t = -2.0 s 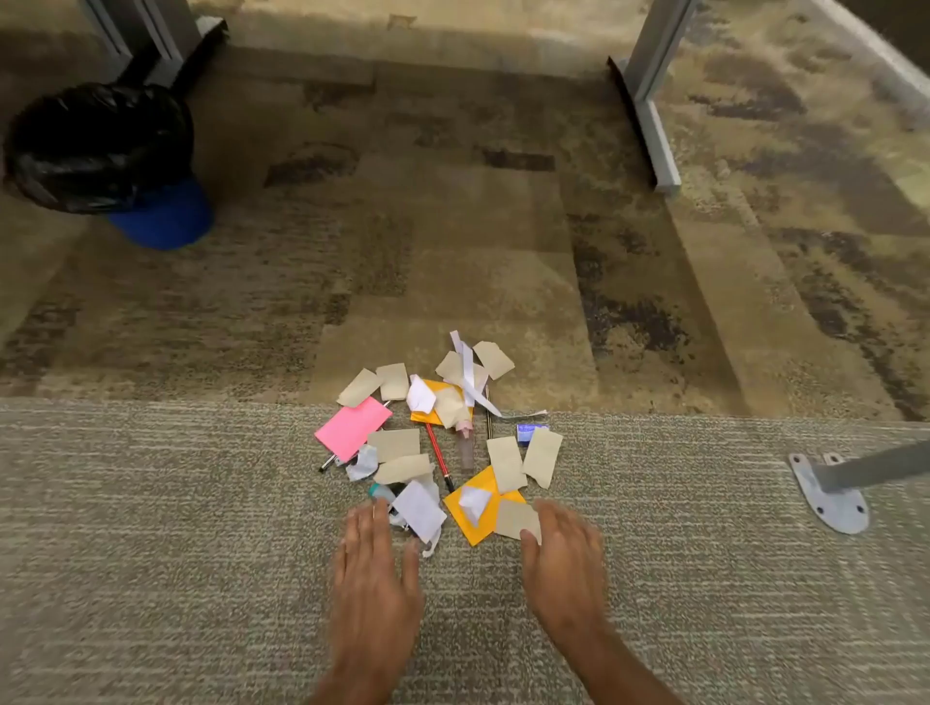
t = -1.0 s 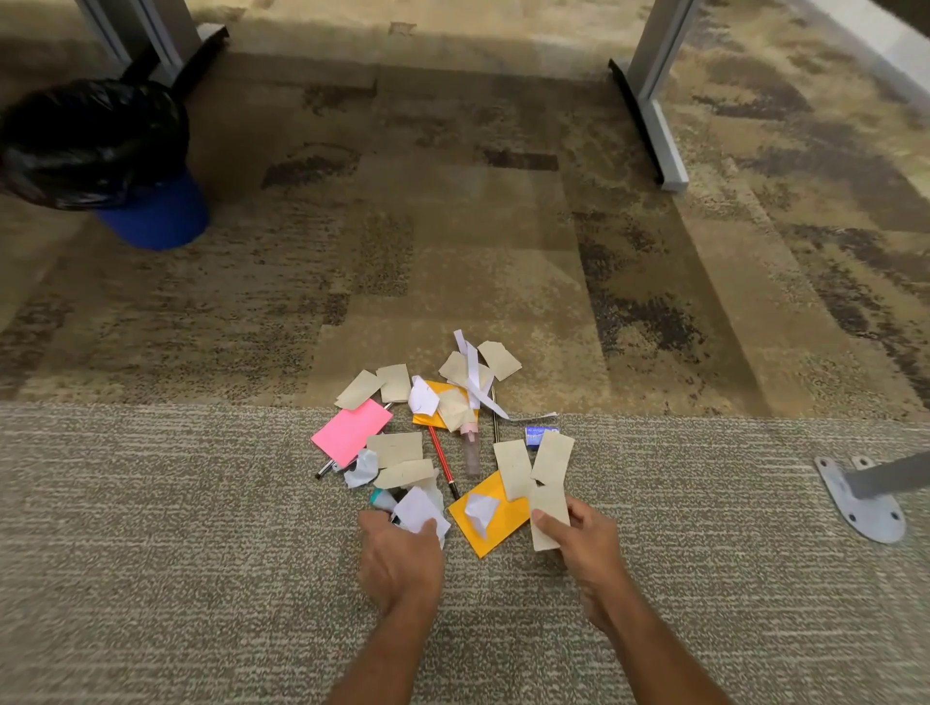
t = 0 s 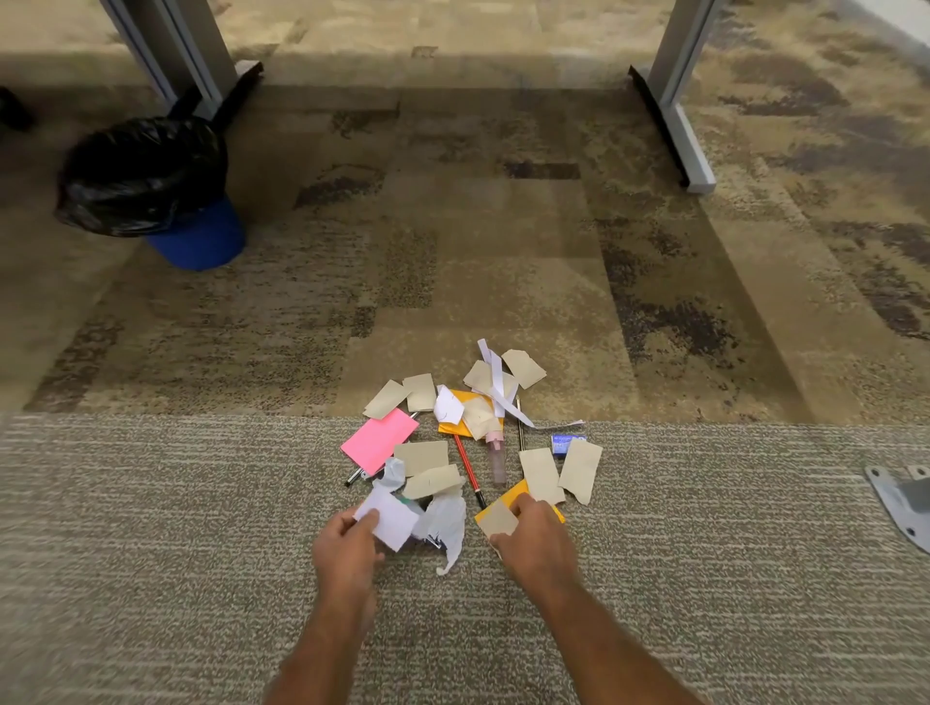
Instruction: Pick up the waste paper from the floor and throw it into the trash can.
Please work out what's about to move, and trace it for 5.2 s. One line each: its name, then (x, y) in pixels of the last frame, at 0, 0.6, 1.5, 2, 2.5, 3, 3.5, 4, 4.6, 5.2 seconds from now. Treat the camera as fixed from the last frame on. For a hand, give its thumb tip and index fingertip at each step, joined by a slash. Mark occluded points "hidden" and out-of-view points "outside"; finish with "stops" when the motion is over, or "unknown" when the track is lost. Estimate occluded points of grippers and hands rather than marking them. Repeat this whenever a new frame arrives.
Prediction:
bunch of white paper scraps: (388, 517) (460, 538) (419, 486) (431, 480) (442, 476) (445, 491) (411, 469) (392, 487) (402, 486) (405, 482)
bunch of beige paper scraps: (498, 520) (507, 534) (530, 471) (529, 469) (597, 474) (595, 473) (591, 466) (588, 442) (569, 450) (541, 451)
left hand: (375, 519)/(374, 513) (459, 518)/(450, 512) (416, 484)/(395, 461) (426, 479)/(412, 450) (431, 483)/(422, 446) (426, 476)/(431, 462) (401, 463)/(388, 461) (390, 477)/(375, 472) (409, 481)/(390, 480) (408, 472)/(389, 435)
right hand: (494, 531)/(512, 509) (504, 541)/(522, 547) (524, 483)/(543, 469) (529, 489)/(535, 484) (590, 482)/(597, 474) (591, 481)/(601, 481) (581, 477)/(586, 480) (579, 452)/(604, 448) (564, 459)/(582, 453) (537, 461)/(548, 457)

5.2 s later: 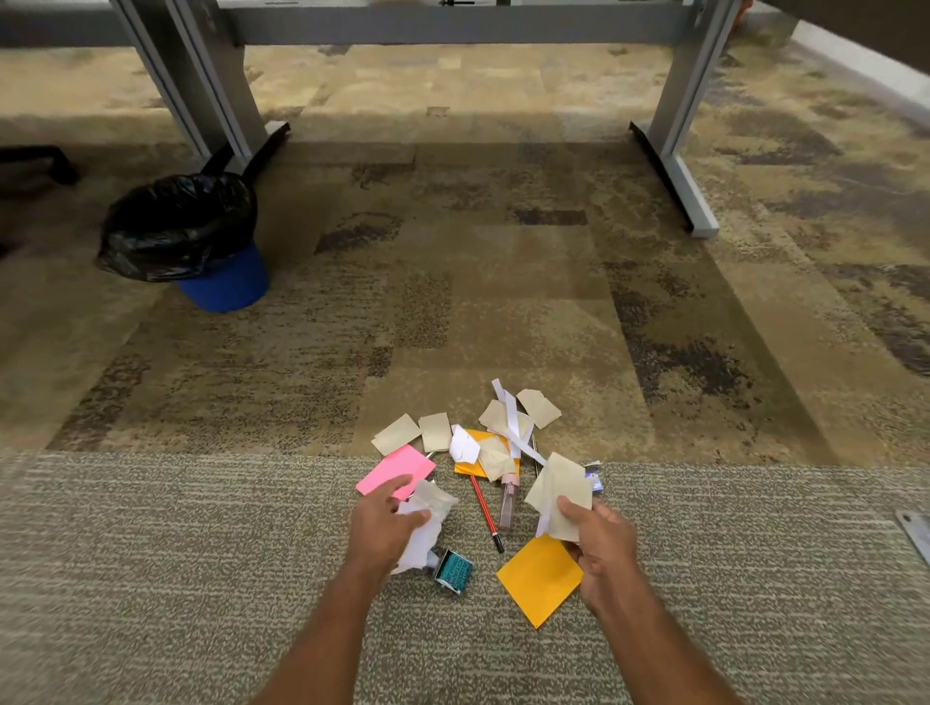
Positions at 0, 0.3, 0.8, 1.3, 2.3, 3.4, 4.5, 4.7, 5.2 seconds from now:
bunch of white paper scraps: (423, 525) (408, 498) (464, 479) (482, 457) (507, 457) (420, 488) (394, 493) (404, 494) (412, 495)
bunch of beige paper scraps: (559, 493) (581, 503) (581, 507) (631, 535) (645, 551) (513, 456) (508, 464) (502, 473) (549, 457)
left hand: (425, 514)/(406, 476) (412, 491)/(391, 473) (466, 462)/(447, 452) (490, 455)/(468, 448) (522, 453)/(491, 457) (429, 472)/(420, 480) (402, 477)/(392, 476) (411, 478)/(396, 482) (419, 479)/(410, 478)
right hand: (557, 503)/(567, 499) (578, 515)/(582, 507) (579, 517)/(584, 509) (624, 549)/(628, 542) (644, 568)/(641, 557) (522, 461)/(523, 458) (520, 471)/(516, 467) (519, 491)/(523, 483) (551, 489)/(549, 483)

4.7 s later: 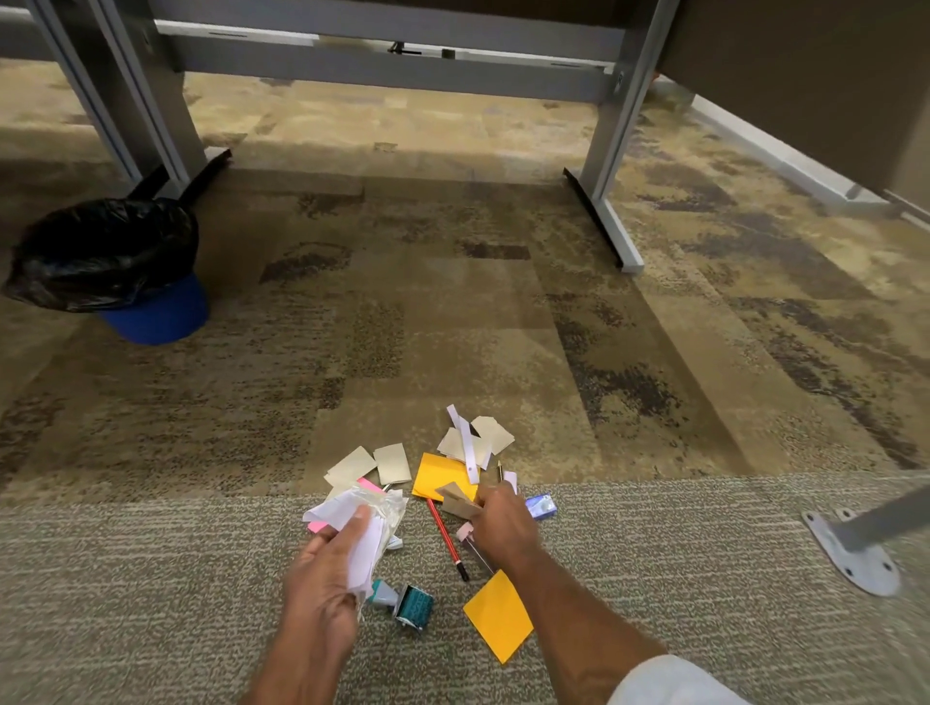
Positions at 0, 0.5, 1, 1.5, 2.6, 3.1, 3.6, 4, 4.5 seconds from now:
bunch of white paper scraps: (363, 529) (372, 530) (360, 541) (385, 523) outside hidden outside outside outside
bunch of beige paper scraps: (459, 501) (505, 483) (490, 478) (523, 472) (129, 312) hidden outside outside (36, 101)
left hand: (371, 513)/(355, 517) (379, 513)/(369, 512) (367, 521)/(358, 522) (391, 506)/(382, 511) outside unknown
right hand: (477, 518)/(480, 510) (508, 514)/(506, 508) (502, 508)/(501, 489) (509, 501)/(516, 494) (1, 522)/(53, 435) unknown

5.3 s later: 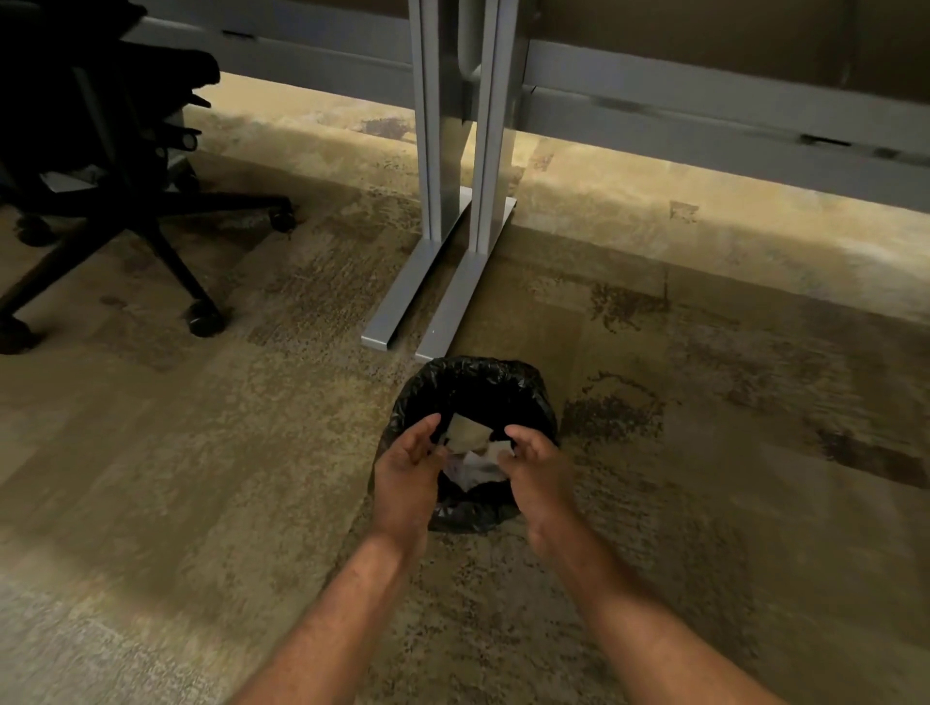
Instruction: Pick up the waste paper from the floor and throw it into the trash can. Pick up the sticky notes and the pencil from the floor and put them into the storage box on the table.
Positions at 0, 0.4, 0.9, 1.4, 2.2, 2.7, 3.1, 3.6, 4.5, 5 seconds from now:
left hand: (444, 451)/(442, 418) (498, 468)/(488, 422) unknown
right hand: (500, 451)/(502, 427) (576, 483)/(566, 449) unknown

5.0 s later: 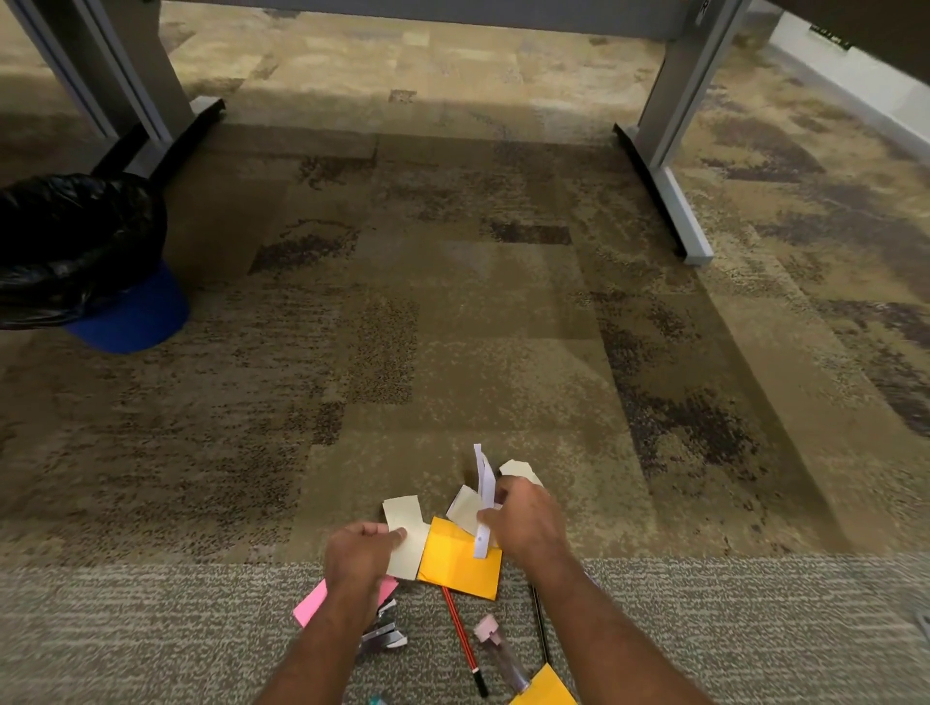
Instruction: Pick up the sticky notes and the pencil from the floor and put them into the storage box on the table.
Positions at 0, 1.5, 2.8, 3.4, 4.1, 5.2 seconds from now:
pair of beige paper pieces: (407, 539) (361, 474) (263, 657) hidden hidden outside
white paper strip with beige scraps: (481, 501) (522, 467) (378, 659) hidden hidden outside
left hand: (405, 536)/(394, 536) (357, 476)/(351, 481) (246, 663)/(233, 671) unknown
right hand: (483, 513)/(489, 502) (517, 471)/(526, 470) (376, 670)/(382, 652) unknown

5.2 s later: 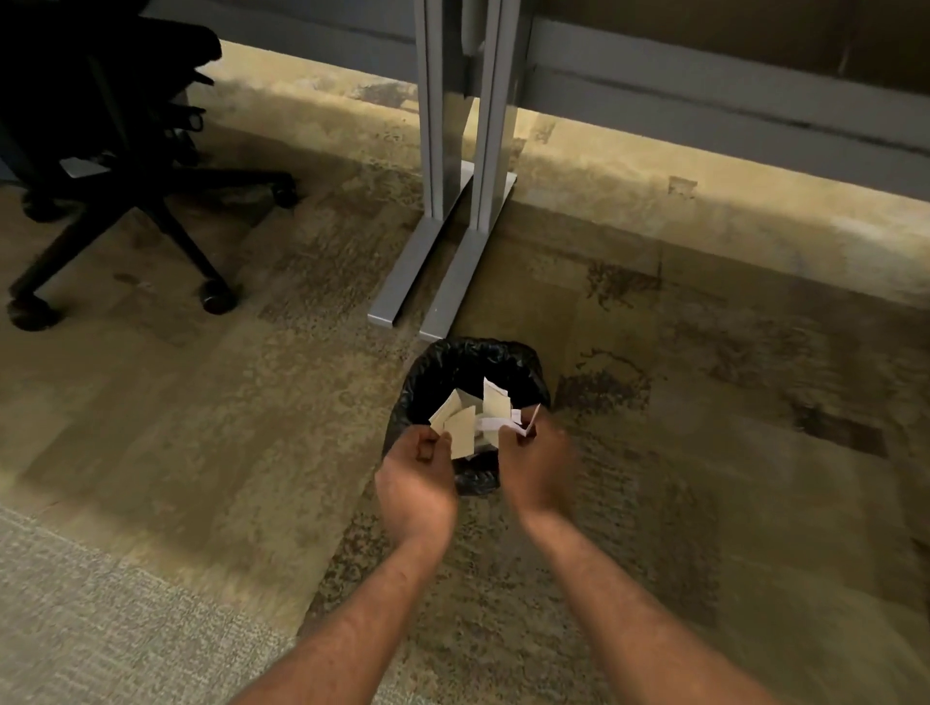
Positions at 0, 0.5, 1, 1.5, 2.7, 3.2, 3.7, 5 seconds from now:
white paper strip with beige scraps: (503, 413) (486, 422) hidden hidden hidden hidden hidden hidden
left hand: (445, 433)/(448, 445) (453, 461)/(436, 433) (624, 575)/(572, 484) unknown
right hand: (510, 429)/(508, 434) (504, 440)/(507, 422) (685, 548)/(699, 479) unknown

